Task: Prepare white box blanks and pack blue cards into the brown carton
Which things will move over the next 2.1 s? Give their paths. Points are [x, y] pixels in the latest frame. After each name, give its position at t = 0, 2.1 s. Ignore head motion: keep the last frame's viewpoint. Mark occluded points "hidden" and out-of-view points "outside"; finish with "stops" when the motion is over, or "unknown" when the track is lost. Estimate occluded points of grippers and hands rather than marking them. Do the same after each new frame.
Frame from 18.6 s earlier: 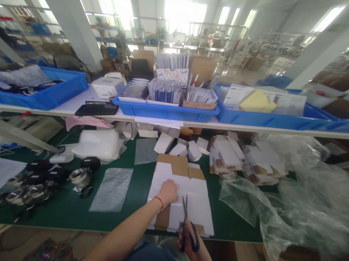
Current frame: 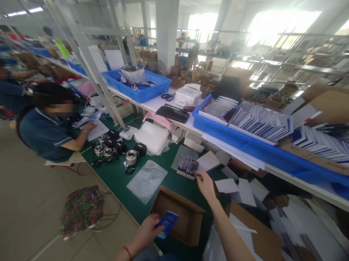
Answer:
white and brown folding carton: [179, 215] [186, 219]

